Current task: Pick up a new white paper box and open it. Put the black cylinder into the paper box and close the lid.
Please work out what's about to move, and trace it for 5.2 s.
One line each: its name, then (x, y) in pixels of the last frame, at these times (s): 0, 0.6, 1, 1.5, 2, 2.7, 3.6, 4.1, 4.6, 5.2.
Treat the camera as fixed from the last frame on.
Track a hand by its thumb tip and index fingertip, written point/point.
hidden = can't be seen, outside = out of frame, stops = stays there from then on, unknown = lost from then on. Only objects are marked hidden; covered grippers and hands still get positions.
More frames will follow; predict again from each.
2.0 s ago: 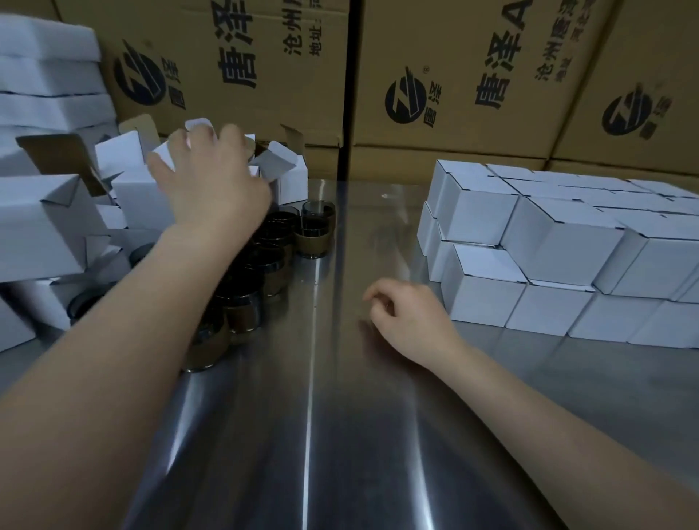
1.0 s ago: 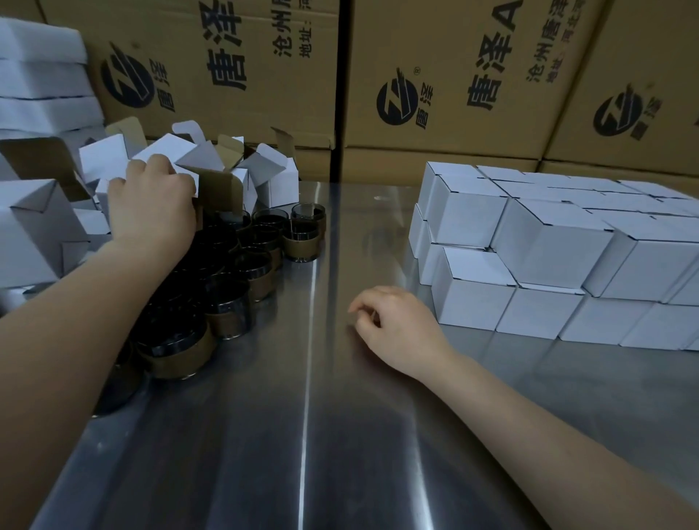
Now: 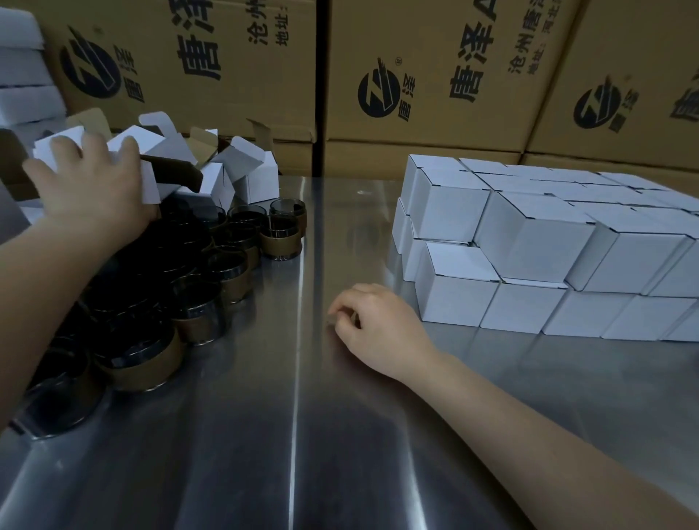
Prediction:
white paper box: (104, 180) (282, 213) (356, 297) (346, 299) (344, 299) (349, 297) hidden hidden (361, 306) (364, 301)
black glass cup with brown band: (197, 311) (197, 311) (197, 311) (197, 311) (197, 311) (197, 311) (187, 308) (196, 308) (307, 227) (364, 239)
left hand: (144, 201)/(111, 158) (303, 162)/(258, 134) (341, 256)/(307, 223) (309, 251)/(317, 240) (296, 254)/(298, 229) (329, 249)/(309, 224) unknown
right hand: (339, 310)/(327, 315) (375, 254)/(361, 251) (381, 237)/(374, 241) (379, 247)/(380, 272) (389, 246)/(385, 275) (391, 245)/(381, 245) (201, 328)/(190, 252) (183, 335)/(199, 263) (318, 225)/(306, 198) (375, 265)/(371, 195)

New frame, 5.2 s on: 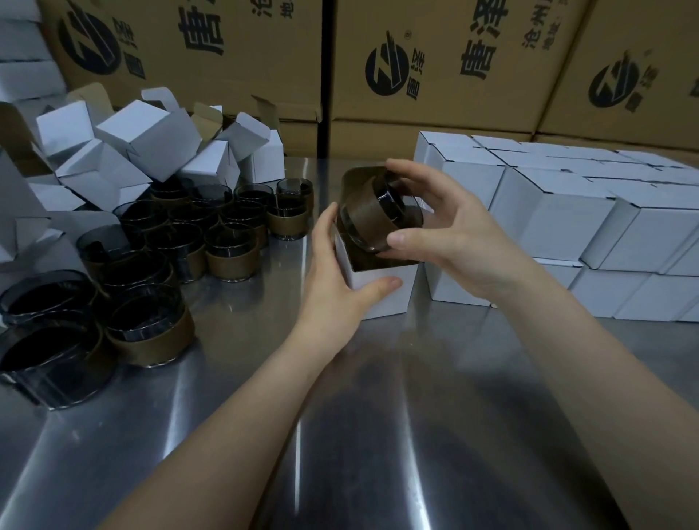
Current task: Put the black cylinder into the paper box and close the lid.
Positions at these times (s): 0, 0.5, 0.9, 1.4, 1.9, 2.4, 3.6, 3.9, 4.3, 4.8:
white paper box: (379, 275) (382, 276) (384, 275) (383, 274) (383, 274) (384, 273) (381, 270) (374, 268) (367, 274) (365, 276)
black glass cup with brown band: (378, 213) (387, 215) (392, 217) (389, 230) (380, 236) (376, 248) (375, 255) (375, 255) hidden hidden
left hand: (398, 279)/(340, 204) (396, 274)/(351, 202) (395, 277)/(348, 215) (396, 278)/(349, 216) (393, 278)/(349, 216) (396, 278)/(352, 212) (393, 274)/(354, 210) (383, 268)/(361, 211) (350, 249)/(366, 226) (346, 256)/(338, 203)
right hand: (389, 240)/(385, 168) (381, 206)/(384, 167) (375, 224)/(400, 163) (375, 239)/(397, 175) (370, 251)/(384, 192) (364, 266)/(379, 218) (394, 204)/(385, 202) (409, 227)/(415, 197) (385, 238)/(402, 196) (389, 249)/(384, 219)

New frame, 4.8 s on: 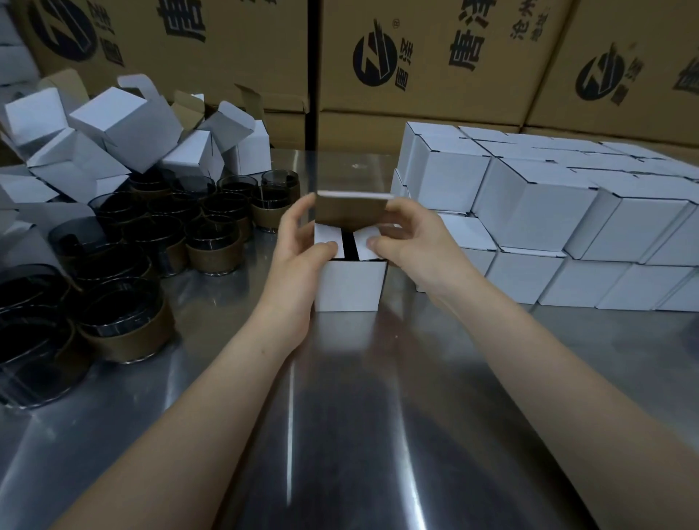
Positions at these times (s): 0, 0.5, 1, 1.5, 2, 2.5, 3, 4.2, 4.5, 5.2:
left hand: (330, 248)/(321, 194) (322, 247)/(340, 239) (349, 265)/(345, 237) (345, 245)/(343, 231) (350, 242)/(340, 227) (348, 247)/(337, 236) (338, 248)/(337, 242) (327, 242)/(354, 233) (322, 245)/(353, 230) (327, 260)/(349, 236)
right hand: (374, 241)/(368, 210) (392, 241)/(356, 230) (366, 268)/(354, 229) (374, 257)/(357, 229) (373, 252)/(363, 228) (377, 240)/(359, 234) (374, 246)/(361, 243) (375, 243)/(352, 226) (375, 248)/(355, 225) (374, 253)/(354, 227)

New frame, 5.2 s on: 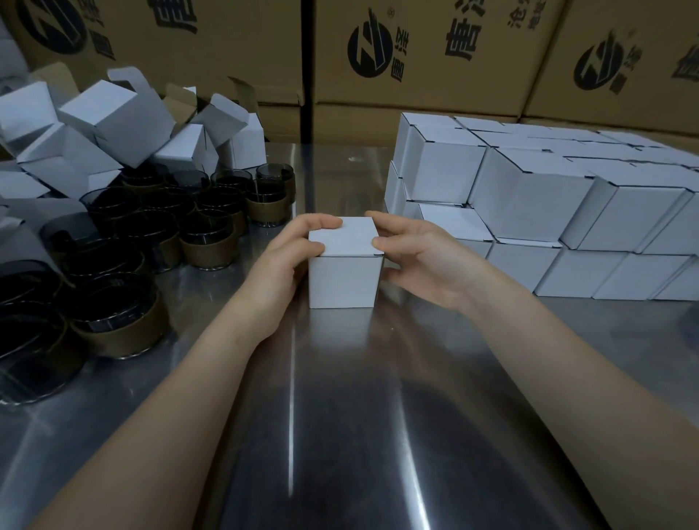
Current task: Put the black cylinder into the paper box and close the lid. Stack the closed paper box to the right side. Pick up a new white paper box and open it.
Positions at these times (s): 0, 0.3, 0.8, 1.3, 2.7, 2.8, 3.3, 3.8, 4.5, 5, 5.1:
white paper box: (344, 263) (346, 262) (344, 261) (345, 259) (460, 190) (448, 190) (465, 190) stops
left hand: (321, 252)/(343, 228) (324, 251)/(342, 218) (328, 242)/(321, 204) (291, 220)/(309, 218) (348, 223)/(360, 230) (303, 173)/(321, 176) (29, 137)/outside unknown
right hand: (369, 246)/(349, 220) (372, 241)/(365, 202) (337, 267)/(328, 213) (322, 280)/(329, 225) (452, 202)/(433, 151) (426, 209)/(409, 153) (342, 304)/(317, 297) unknown

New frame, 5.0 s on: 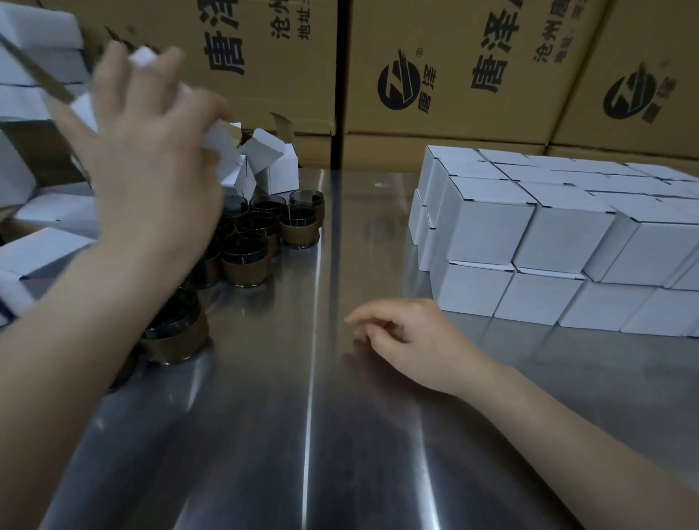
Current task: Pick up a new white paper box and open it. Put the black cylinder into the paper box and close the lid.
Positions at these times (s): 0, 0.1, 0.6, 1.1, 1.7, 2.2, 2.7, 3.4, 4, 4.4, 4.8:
white paper box: (153, 126) (214, 145) (377, 277) (376, 287) (367, 289) (363, 291) (364, 288) (362, 287) (364, 287) (363, 288) (367, 307)
black glass cup with brown band: (246, 260) (246, 260) (246, 260) (246, 260) (246, 260) (246, 260) (246, 260) (247, 263) (269, 265) (279, 221) (375, 254)
left hand: (188, 153)/(204, 110) (249, 171)/(272, 135) (395, 303)/(407, 308) (385, 286)/(369, 246) (376, 289)/(361, 276) (342, 258)/(336, 266) (324, 256)/(323, 268) (279, 267)/(251, 235) (294, 267)/(271, 227) (303, 214)/(254, 176) (398, 274)/(365, 191)
right hand: (371, 325)/(345, 322) (376, 315)/(351, 302) (423, 240)/(378, 241) (404, 262)/(404, 243) (405, 260)/(396, 226) (404, 262)/(391, 237) (411, 262)/(399, 240) (394, 272)/(386, 239) (373, 294)/(384, 240) (391, 276)/(397, 226) (400, 257)/(404, 205)

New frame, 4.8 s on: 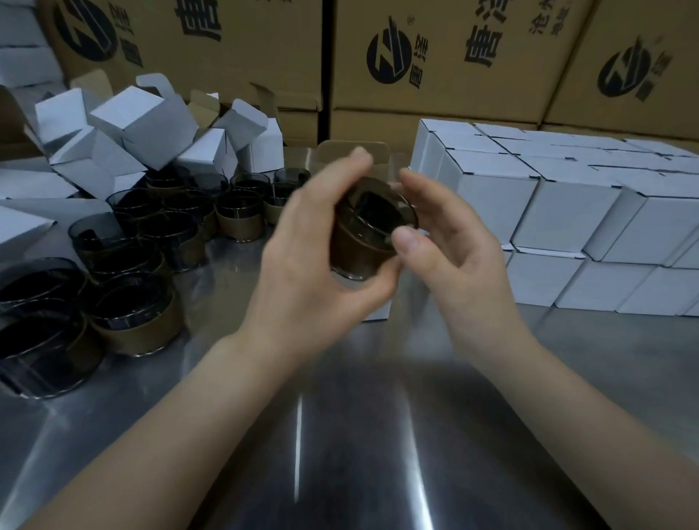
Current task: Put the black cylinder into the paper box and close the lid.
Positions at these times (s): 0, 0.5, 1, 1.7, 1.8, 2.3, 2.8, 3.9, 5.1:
white paper box: (360, 290) (366, 282) (370, 272) (368, 272) (367, 271) (369, 274) (365, 272) (357, 272) (358, 271)
black glass cup with brown band: (369, 229) (394, 227) (394, 208) (369, 235) (367, 241) (359, 252) (364, 254) hidden hidden
left hand: (394, 253)/(357, 158) (401, 272)/(336, 172) (375, 294)/(335, 199) (372, 292)/(329, 200) (370, 292)/(329, 201) (371, 295)/(331, 203) (367, 288)/(332, 197) (331, 252)/(322, 208) (333, 253)/(346, 240)
right hand: (397, 233)/(400, 176) (421, 202)/(423, 172) (410, 178)/(404, 192) (339, 223)/(371, 218) (338, 234)/(370, 229) (348, 250)/(368, 225) (359, 212)/(366, 195) (388, 244)/(369, 237) (398, 248)/(370, 230)

